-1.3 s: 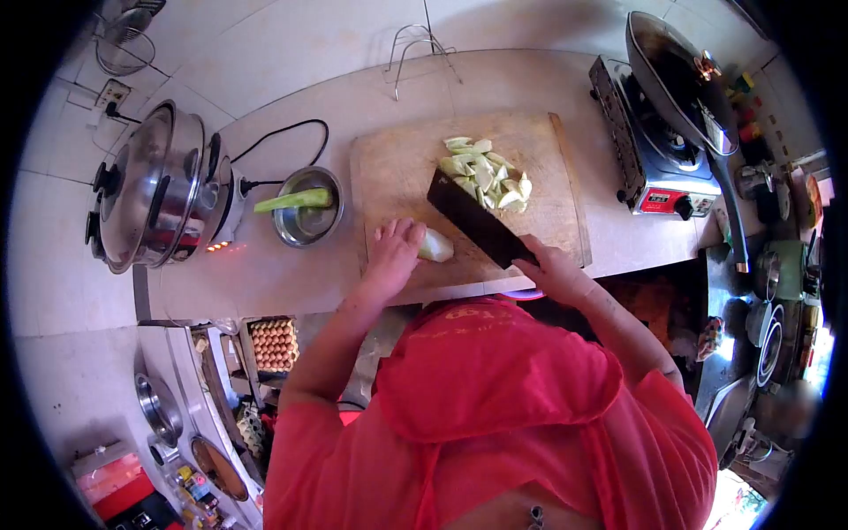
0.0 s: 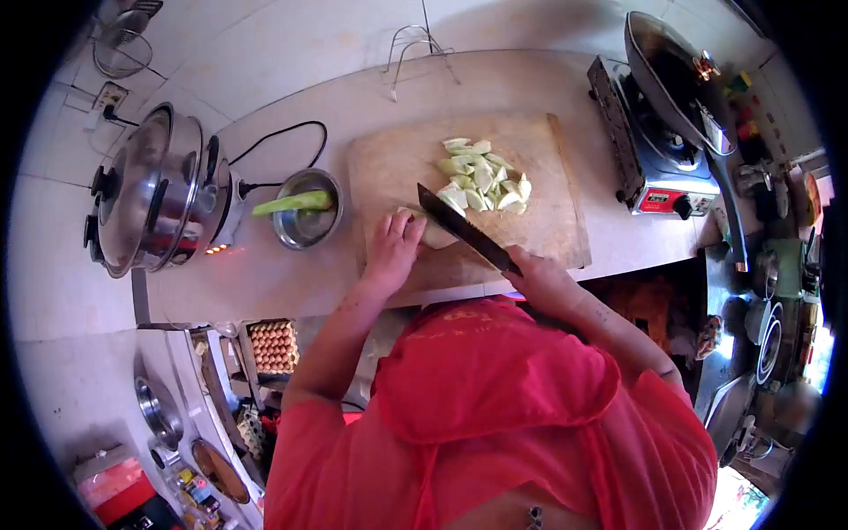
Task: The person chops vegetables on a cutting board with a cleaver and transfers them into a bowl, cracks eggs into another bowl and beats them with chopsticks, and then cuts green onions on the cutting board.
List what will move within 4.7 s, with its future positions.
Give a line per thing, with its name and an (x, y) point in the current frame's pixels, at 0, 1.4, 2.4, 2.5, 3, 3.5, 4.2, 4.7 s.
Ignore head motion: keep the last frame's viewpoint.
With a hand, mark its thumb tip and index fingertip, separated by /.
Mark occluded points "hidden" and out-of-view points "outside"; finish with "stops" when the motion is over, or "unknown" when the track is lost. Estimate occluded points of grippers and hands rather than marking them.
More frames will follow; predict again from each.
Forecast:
cleaver: (466, 232) (460, 229) (466, 220) (463, 214) (458, 226) (466, 230) (462, 213) (456, 224)
left hand: (414, 245)/(421, 225) (419, 251)/(427, 234) (427, 239)/(435, 222) (427, 240)/(432, 223) (426, 250)/(415, 224) (418, 246)/(418, 225) (423, 225)/(408, 209) (421, 241)/(415, 222)

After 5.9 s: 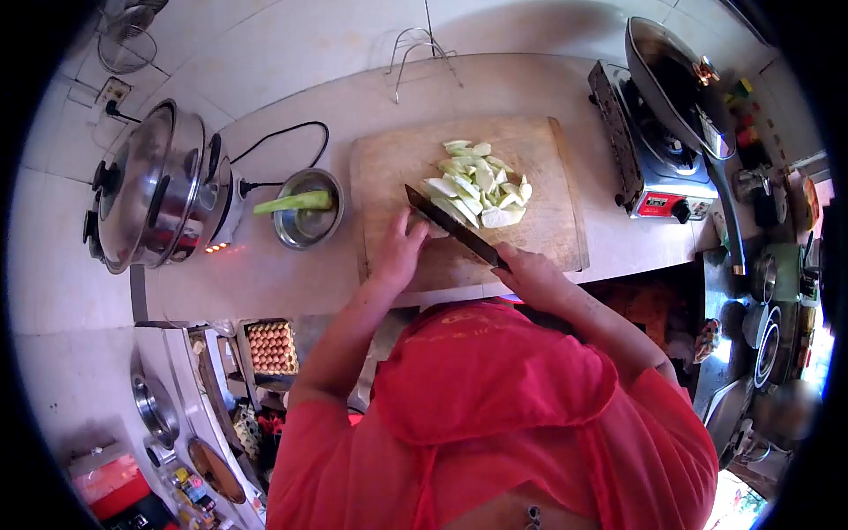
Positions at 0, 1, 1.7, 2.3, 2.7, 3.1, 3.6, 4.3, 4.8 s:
cleaver: (454, 228) (455, 231) (454, 228) (447, 241) (447, 242) (464, 218) (456, 208) (451, 227) (457, 219)
short peeled green gourd piece: (424, 227) (419, 239) (427, 236) (423, 246) (418, 250) (432, 227) stops
left hand: (425, 236)/(413, 212) (418, 254)/(405, 230) (423, 244)/(413, 224) (425, 255)/(416, 238) (418, 260)/(414, 245) (431, 231)/(420, 213) (431, 234)/(422, 219) stops

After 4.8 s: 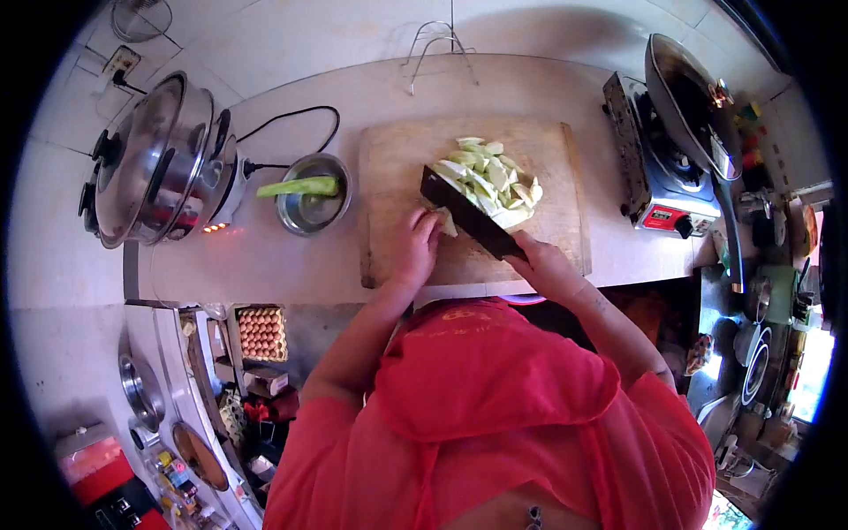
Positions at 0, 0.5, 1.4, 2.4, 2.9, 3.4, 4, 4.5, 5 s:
cleaver: (469, 215) (467, 214) (460, 212) (542, 217) (524, 208) (470, 218) (460, 235) (463, 231) (475, 222)
long peeled green gourd: (298, 187) (298, 187) (298, 187) (298, 187) (315, 184) (395, 230) (394, 236) (395, 237) (412, 214)
left hand: (437, 228)/(437, 218) (433, 222)/(434, 212) (432, 222)/(436, 215) (355, 162)/(355, 152) (308, 192)/(310, 166) (415, 241)/(418, 217) (416, 247)/(419, 233) (408, 246)/(408, 220) (425, 231)/(429, 207)
right hand: (511, 258)/(519, 246) (504, 258)/(513, 244) (502, 259)/(505, 242) (597, 273)/(593, 250) (562, 283)/(565, 261) (514, 265)/(514, 239) (505, 276)/(504, 256) (511, 269)/(512, 255) (516, 269)/(517, 249)

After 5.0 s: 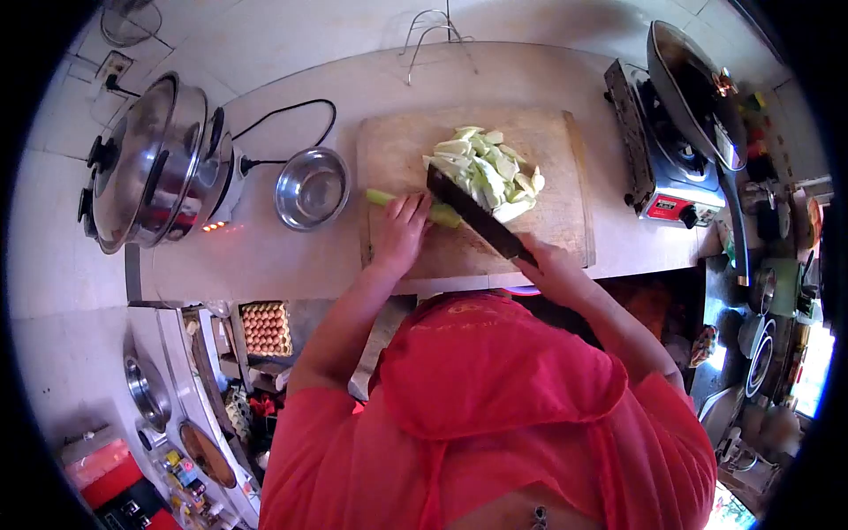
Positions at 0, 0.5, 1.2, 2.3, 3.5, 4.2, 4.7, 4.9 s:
cleaver: (476, 215) (470, 221) (478, 205) (457, 227) (460, 211) (448, 220) (468, 209) (464, 200)
left hand: (426, 224)/(429, 199) (418, 233)/(424, 212) (420, 219)/(426, 201) (412, 235)/(416, 222) (412, 219)/(417, 206) (404, 237)/(408, 226) (402, 223)/(406, 214) (414, 213)/(418, 204)
right hand: (519, 261)/(520, 241) (517, 271)/(523, 256) (521, 254)/(520, 231) (503, 273)/(506, 254) (507, 261)/(513, 246) (495, 268)/(499, 250) (510, 255)/(512, 235) (511, 253)/(512, 228)

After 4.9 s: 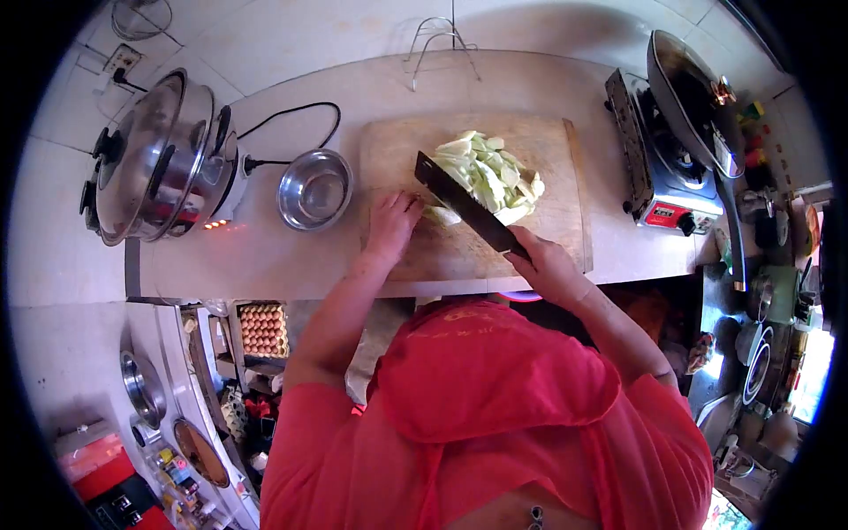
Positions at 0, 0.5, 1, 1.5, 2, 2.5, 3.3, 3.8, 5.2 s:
cleaver: (465, 204) (457, 218) (444, 230) (459, 213) (446, 224) (440, 224) (439, 221) (425, 224) (411, 236)
long peeled green gourd: (424, 211) (416, 217) (406, 222) (421, 218) (416, 221) (409, 225) (414, 229) (408, 233) hidden
left hand: (415, 216)/(419, 207) (410, 226)/(414, 215) (404, 231)/(408, 222) (406, 225)/(413, 212) (406, 231)/(412, 218) (398, 234)/(401, 220) (410, 240)/(414, 230) (406, 246)/(409, 236) (402, 253)/(402, 238)
right hand: (510, 256)/(512, 232) (499, 264)/(504, 247) (486, 273)/(492, 258) (503, 257)/(504, 239) (491, 266)/(494, 249) (487, 265)/(490, 245) (485, 264)/(491, 247) (473, 264)/(473, 241) (468, 275)/(464, 252)

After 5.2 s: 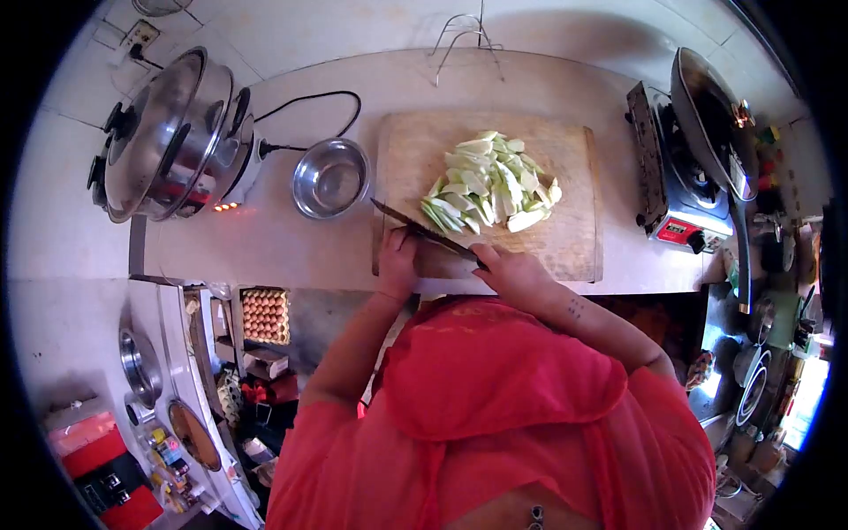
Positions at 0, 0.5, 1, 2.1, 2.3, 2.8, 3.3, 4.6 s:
cleaver: (427, 233) (475, 198) (605, 212) (539, 254) (538, 251) (557, 232) (562, 238) (562, 238)
pile of gourd slices: (490, 183) (490, 183) (490, 183) (501, 176) (509, 174) (551, 177) (569, 191) (666, 269)
shallow steel bowl: hidden hidden hidden hidden hidden (767, 395) (767, 395) (763, 413)
left hand: (415, 249)/(417, 235) (403, 174)/(443, 172) (458, 210)/(421, 186) (549, 237)/(539, 204) (547, 223)/(535, 193) (544, 195)/(533, 168) (553, 216)/(555, 187) (661, 280)/(673, 260)
right hand: (482, 277)/(480, 253) (534, 269)/(533, 246) (620, 255)/(613, 264) (558, 282)/(554, 284) (559, 268)/(553, 271) (593, 274)/(595, 242) (696, 369)/(699, 363) (756, 438)/(760, 437)

